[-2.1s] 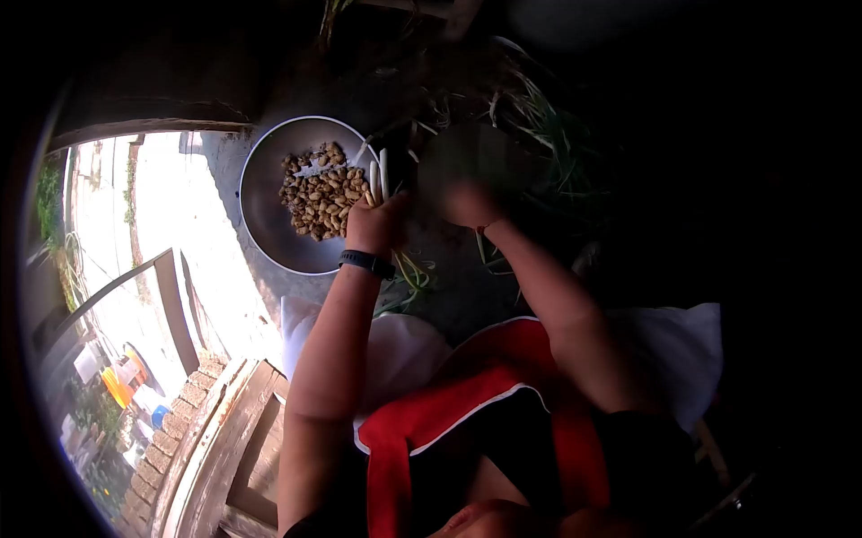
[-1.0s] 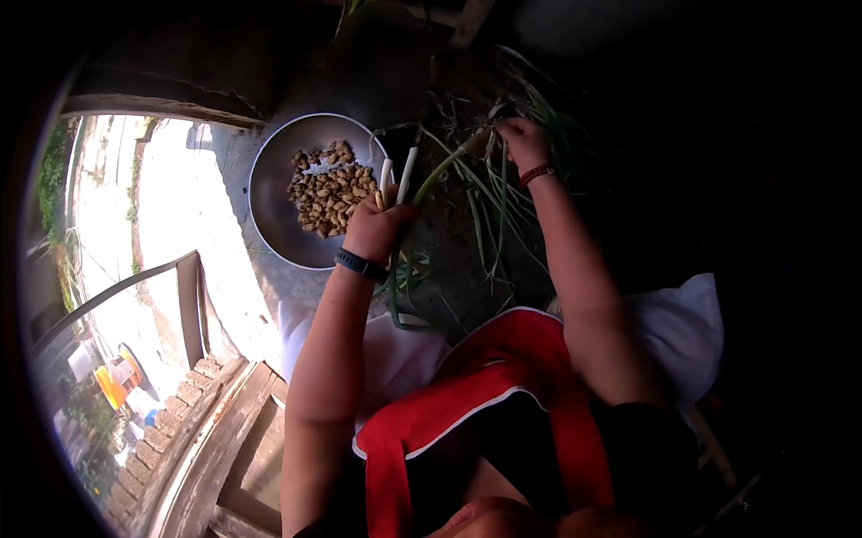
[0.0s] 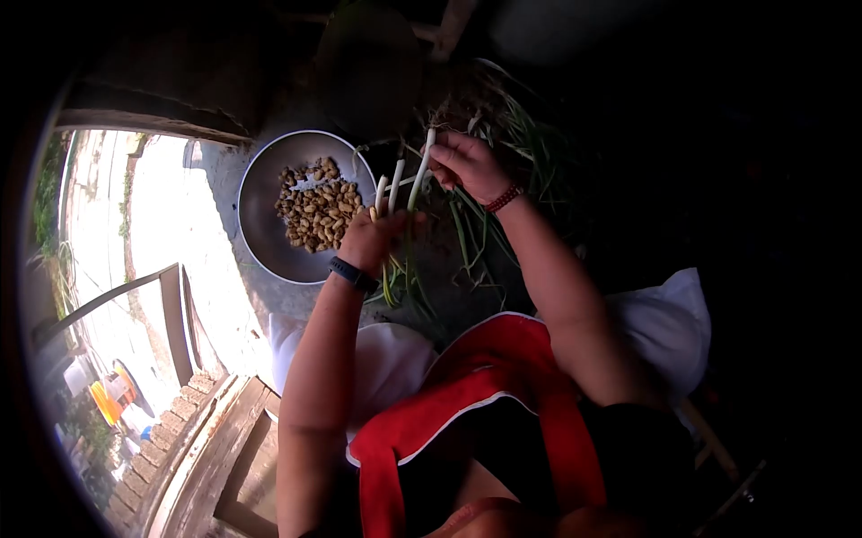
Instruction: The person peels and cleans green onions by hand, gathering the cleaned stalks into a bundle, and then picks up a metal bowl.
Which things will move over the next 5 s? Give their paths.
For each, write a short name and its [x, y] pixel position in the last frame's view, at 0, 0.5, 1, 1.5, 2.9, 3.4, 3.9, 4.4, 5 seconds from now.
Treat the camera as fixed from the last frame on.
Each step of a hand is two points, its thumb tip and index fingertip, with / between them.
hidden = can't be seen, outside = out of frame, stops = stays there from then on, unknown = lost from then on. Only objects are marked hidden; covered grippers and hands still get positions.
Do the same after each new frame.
bundle of peeled green onions: [385, 218] [384, 214] [379, 215] [362, 214] [360, 219] [359, 218] [375, 216] [374, 218] [351, 233]
green onion: [418, 186] [413, 205] [410, 211] [395, 210] [377, 206] hidden hidden hidden hidden
green onion: hidden hidden hidden hidden hidden [482, 194] [406, 186] [409, 195] [383, 209]
left hand: [403, 212]/[410, 208] [407, 207]/[403, 214] [403, 211]/[401, 222] [387, 207]/[384, 211] [378, 208]/[375, 220] [383, 209]/[376, 220] [404, 209]/[400, 197] [401, 214]/[396, 205] [382, 232]/[375, 228]
right hand: [435, 150]/[429, 157] [444, 167]/[441, 162] [428, 205]/[414, 196] [430, 206]/[429, 200] [536, 112]/[520, 118] [471, 184]/[480, 175] [412, 199]/[411, 201] [443, 161]/[444, 159] [495, 126]/[500, 112]

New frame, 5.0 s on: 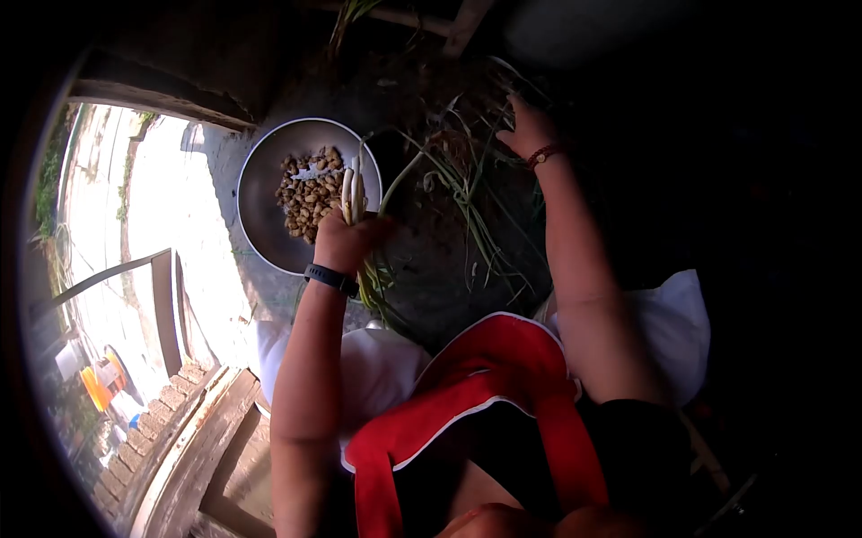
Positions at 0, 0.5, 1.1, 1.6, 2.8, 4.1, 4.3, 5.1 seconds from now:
bundle of peeled green onions: [354, 222] [376, 224] [379, 217] [391, 219] [375, 218] [386, 218] [389, 225] [367, 210]
green onion: [388, 199] [419, 201] [406, 195] [415, 203] [406, 197] [412, 198] [409, 208] hidden
left hand: [386, 222]/[379, 218] [406, 218]/[410, 220] [401, 206]/[398, 221] [414, 213]/[408, 218] [400, 209]/[401, 222] [413, 215]/[411, 228] [413, 219]/[410, 234] [390, 202]/[391, 209]
right hand: [504, 123]/[510, 110] [436, 148]/[430, 154] [453, 121]/[448, 132] [412, 173]/[428, 192] [461, 139]/[461, 152] [436, 159]/[436, 156] [445, 151]/[445, 141] [449, 206]/[455, 191]

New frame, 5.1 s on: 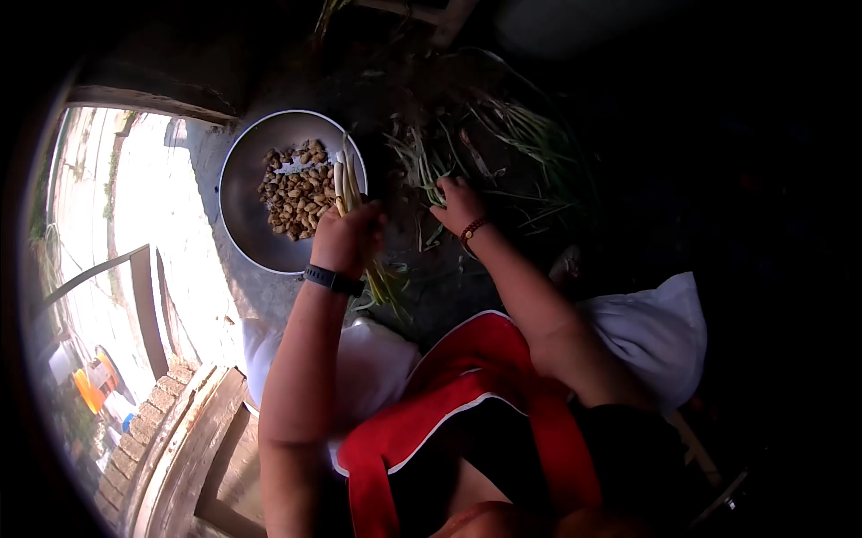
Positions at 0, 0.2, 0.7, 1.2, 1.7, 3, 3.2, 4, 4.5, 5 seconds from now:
bundle of peeled green onions: [349, 210] [346, 212] [359, 214] [369, 219] [373, 219] [368, 230] [367, 237] [408, 255] [363, 222] [362, 219]
green onion: [435, 188] [433, 180] [416, 182] [405, 191] [405, 198] [410, 205] [420, 213] [412, 212] [386, 201] [392, 200]
left hand: [373, 200]/[375, 208] [370, 201]/[370, 212] [388, 207]/[387, 211] [398, 220]/[395, 217] [400, 223]/[398, 210] [394, 227]/[394, 239] [396, 238]/[396, 250] [423, 258]/[421, 251] [382, 205]/[384, 217] [383, 208]/[384, 225]
right hand: [437, 201]/[443, 186] [428, 184]/[439, 174] [417, 169]/[415, 168] [411, 166]/[410, 166] [410, 197]/[407, 190] [465, 141]/[462, 146] [524, 120]/[524, 122] [409, 166]/[410, 171] [398, 175]/[403, 179] [451, 156]/[448, 150]

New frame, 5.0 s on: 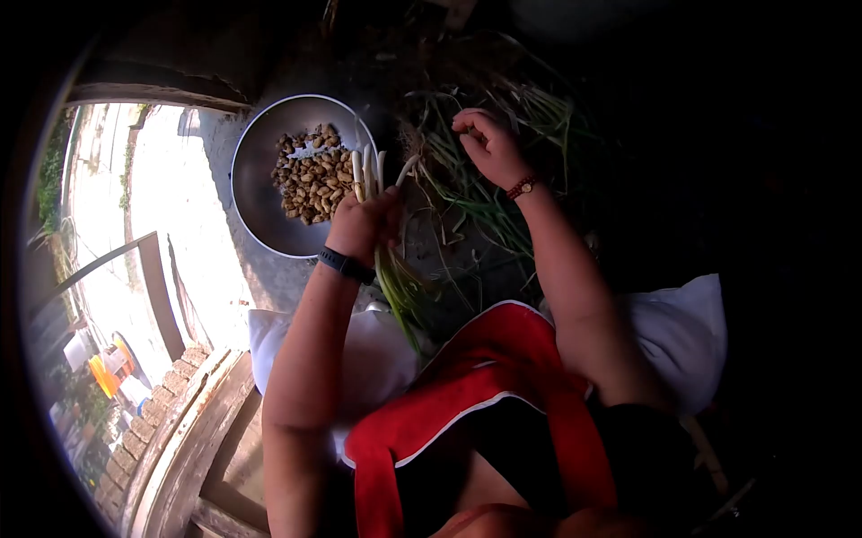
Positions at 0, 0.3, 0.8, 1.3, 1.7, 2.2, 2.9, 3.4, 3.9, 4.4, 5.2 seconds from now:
bundle of peeled green onions: [369, 202] [364, 199] [353, 192] [369, 192] [370, 189] [359, 195] [371, 198] [364, 199] [351, 193] [367, 198] [366, 198]
green onion: [400, 182] [402, 181] [400, 173] [409, 172] [394, 154] hidden hidden hidden hidden hidden hidden
thin green onion: hidden hidden [447, 217] [452, 217] [438, 208] [463, 165] [417, 176] [404, 178] [396, 189] [403, 200] [408, 179]
left hand: [391, 190]/[391, 207] [387, 186]/[384, 201] [378, 177]/[372, 194] [391, 173]/[390, 190] [397, 171]/[392, 195] [392, 184]/[389, 186] [406, 192]/[401, 185] [398, 193]/[402, 195] [382, 176]/[386, 174] [396, 192]/[400, 188] [395, 192]/[400, 189]
right hand: [464, 137]/[460, 131] [435, 175]/[425, 167] [440, 163]/[432, 164] [456, 142]/[445, 145] [427, 152]/[419, 159] [485, 105]/[475, 107] [434, 166]/[424, 144] [485, 115]/[488, 110] [422, 217]/[418, 215] [419, 187]/[421, 189] [480, 137]/[486, 136]

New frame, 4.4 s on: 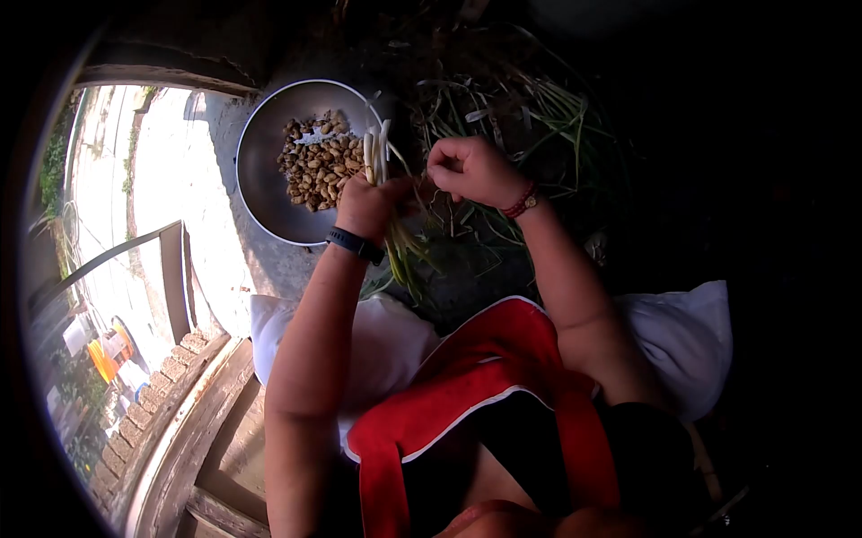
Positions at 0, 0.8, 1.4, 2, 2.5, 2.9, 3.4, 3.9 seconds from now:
thin green onion: [415, 188] [420, 167] [432, 165] [428, 165] [419, 166] [412, 168] [415, 161] [427, 172]
left hand: [407, 179]/[412, 176] [407, 180]/[412, 176] [419, 190]/[421, 182] [418, 197]/[421, 189] [405, 179]/[406, 173] [390, 165]/[390, 164] [410, 179]/[411, 174] [413, 188]/[415, 184]
right hand: [432, 175]/[434, 178] [494, 128]/[499, 128] [429, 142]/[432, 148] [427, 141]/[429, 148] [420, 157]/[420, 167] [411, 170]/[417, 177] [417, 152]/[419, 155] [511, 107]/[506, 109]

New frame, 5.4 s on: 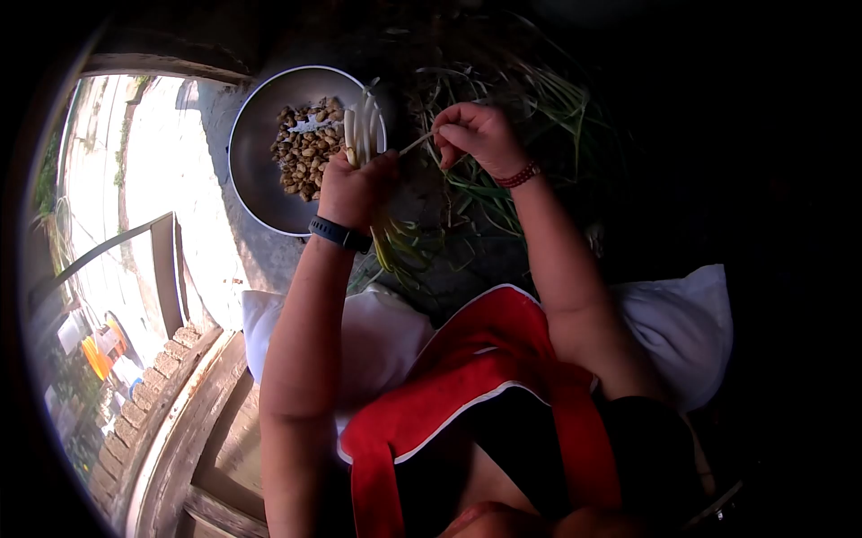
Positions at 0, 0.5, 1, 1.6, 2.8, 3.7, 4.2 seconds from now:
bundle of peeled green onions: [361, 165] [350, 169] [373, 175] [368, 171] [391, 180] [393, 184] [388, 176]
green onion: hidden [431, 149] [416, 144] hidden [452, 157] [428, 158] [421, 158]
left hand: [390, 154]/[391, 162] [381, 156]/[375, 161] [405, 169]/[405, 167] [393, 169]/[394, 160] [422, 180]/[422, 163] [418, 189]/[421, 176] [416, 169]/[416, 158]
right hand: [443, 131]/[437, 130] [433, 165]/[444, 145] [424, 146]/[419, 147] [424, 165]/[421, 160] [450, 126]/[438, 129] [423, 131]/[433, 130] [435, 151]/[423, 151]

